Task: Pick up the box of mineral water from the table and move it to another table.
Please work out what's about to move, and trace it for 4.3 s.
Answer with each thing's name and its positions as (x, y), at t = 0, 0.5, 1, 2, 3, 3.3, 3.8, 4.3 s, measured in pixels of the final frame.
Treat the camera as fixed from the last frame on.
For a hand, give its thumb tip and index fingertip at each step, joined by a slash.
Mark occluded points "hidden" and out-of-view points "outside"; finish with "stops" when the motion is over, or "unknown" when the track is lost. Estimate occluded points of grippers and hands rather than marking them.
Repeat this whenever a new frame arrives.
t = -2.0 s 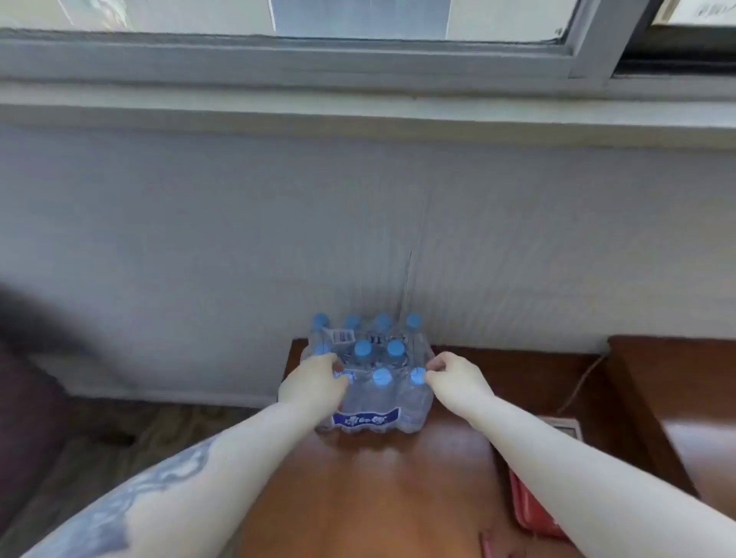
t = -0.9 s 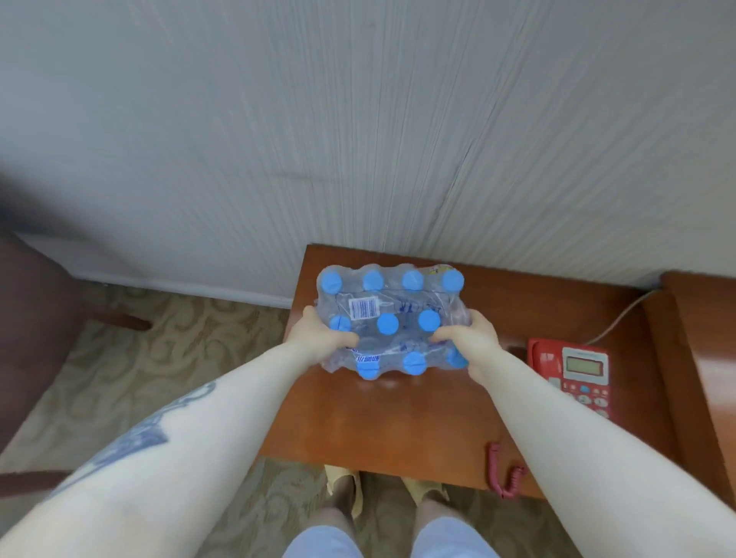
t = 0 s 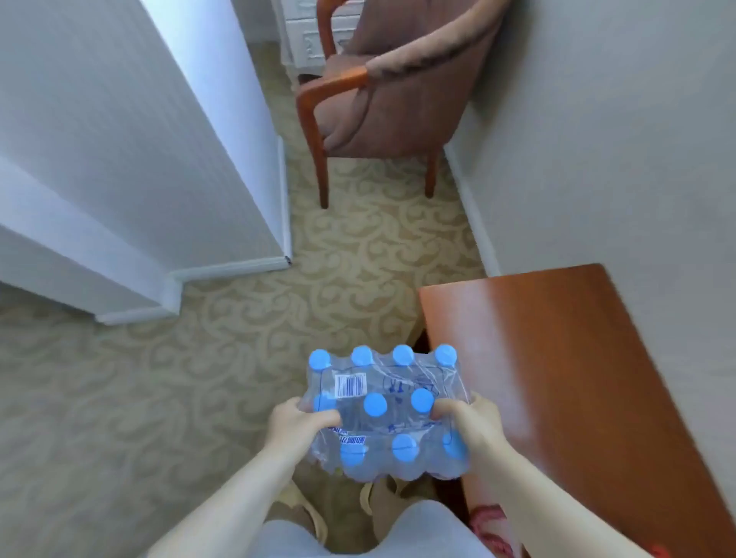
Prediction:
shrink-wrapped pack of water bottles: (386, 412) outside outside outside outside outside outside outside
clear water bottle with blue cap: (375, 408) outside outside outside outside outside outside outside
clear water bottle with blue cap: (419, 405) (120, 543) outside outside outside outside outside outside
left hand: (340, 427)/(330, 418) outside outside outside outside outside outside outside
right hand: (431, 419)/(436, 406) (135, 543)/(160, 507) outside outside outside outside outside outside

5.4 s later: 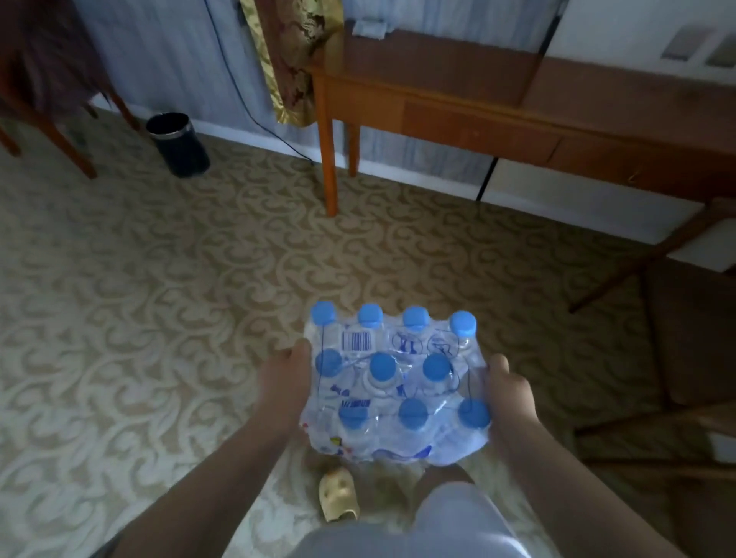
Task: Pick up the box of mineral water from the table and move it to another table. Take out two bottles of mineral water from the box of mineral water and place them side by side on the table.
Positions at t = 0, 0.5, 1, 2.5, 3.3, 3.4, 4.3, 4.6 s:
shrink-wrapped pack of water bottles: (396, 384) (422, 272) (399, 183) (371, 23) (370, 26) stops
clear water bottle with blue cap: (382, 379) (417, 246) (390, 151) outside outside outside outside outside
clear water bottle with blue cap: (434, 379) (457, 237) (420, 140) outside outside outside outside outside
left hand: (300, 347)/(311, 370) (352, 224)/(364, 236) (340, 129)/(348, 140) outside outside outside outside outside
right hand: (483, 372)/(480, 369) (498, 227)/(490, 234) (456, 137)/(449, 138) outside outside outside outside outside

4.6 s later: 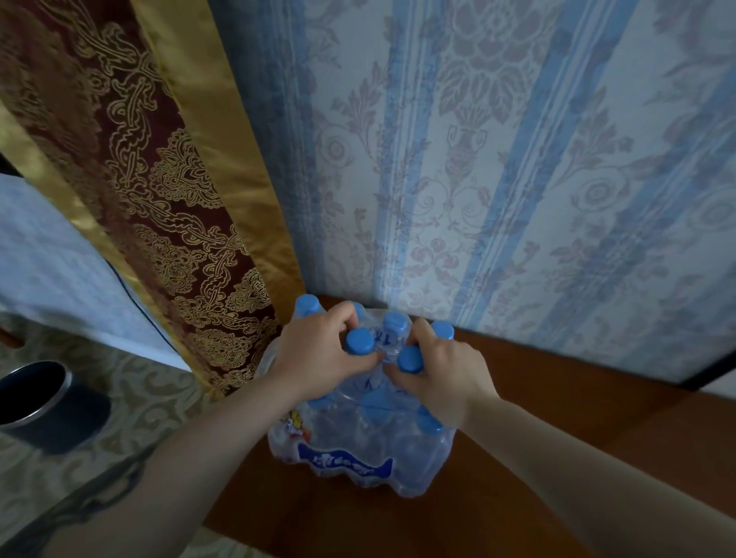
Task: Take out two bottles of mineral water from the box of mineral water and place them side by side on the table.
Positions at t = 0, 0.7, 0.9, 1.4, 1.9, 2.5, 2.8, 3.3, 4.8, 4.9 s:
clear water bottle with blue cap: (359, 373) (349, 368) (348, 366) (345, 359) (343, 342) (361, 263) (446, 226) (591, 313) (611, 350) (611, 350)
clear water bottle with blue cap: (405, 382) (394, 378) (391, 372) (392, 367) (400, 347) (450, 261) (571, 200) (692, 325) (654, 359) (653, 358)
left hand: (387, 353)/(351, 337) (368, 329)/(338, 323) (369, 319)/(335, 322) (365, 320)/(328, 312) (364, 274)/(322, 273) (420, 153)/(365, 144) (517, 113)/(459, 110) (683, 246)/(626, 222) (633, 272)/(630, 272) (648, 274)/(642, 276)
right hand: (384, 366)/(414, 352) (375, 347)/(406, 333) (372, 335)/(407, 330) (374, 338)/(402, 322) (381, 295)/(425, 286) (452, 149)/(505, 153) (586, 66)/(674, 70) (712, 233)/outside (656, 323)/(686, 328) (655, 322)/(683, 327)

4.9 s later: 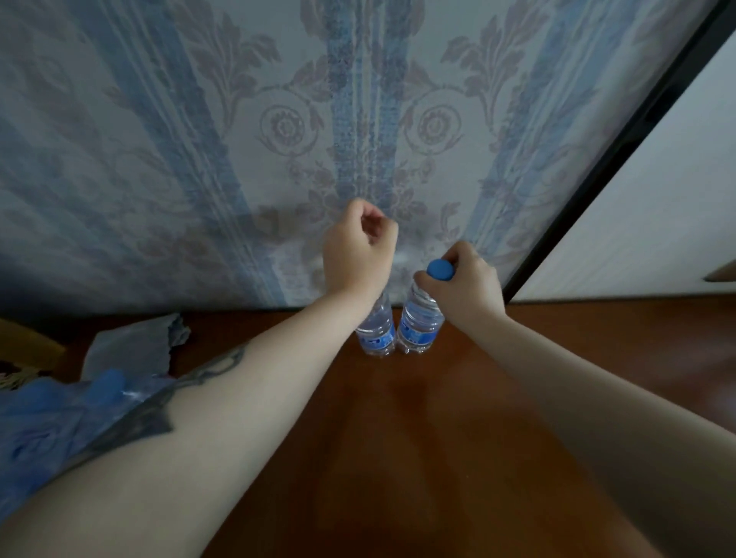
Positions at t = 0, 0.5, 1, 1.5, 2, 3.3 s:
clear water bottle with blue cap: (376, 319) (381, 313) (381, 288) (381, 292) (383, 289) (382, 284)
clear water bottle with blue cap: (423, 312) (426, 310) (421, 282) stops
left hand: (389, 221)/(384, 225) (404, 270)/(376, 245) (403, 244)/(378, 230) (400, 278)/(381, 250) (401, 273)/(375, 253) (387, 289)/(368, 251)
right hand: (419, 271)/(446, 269) (416, 276)/(441, 264) (411, 247)/(436, 233) (411, 258)/(445, 238) (416, 270)/(436, 245) (420, 292)/(441, 249)

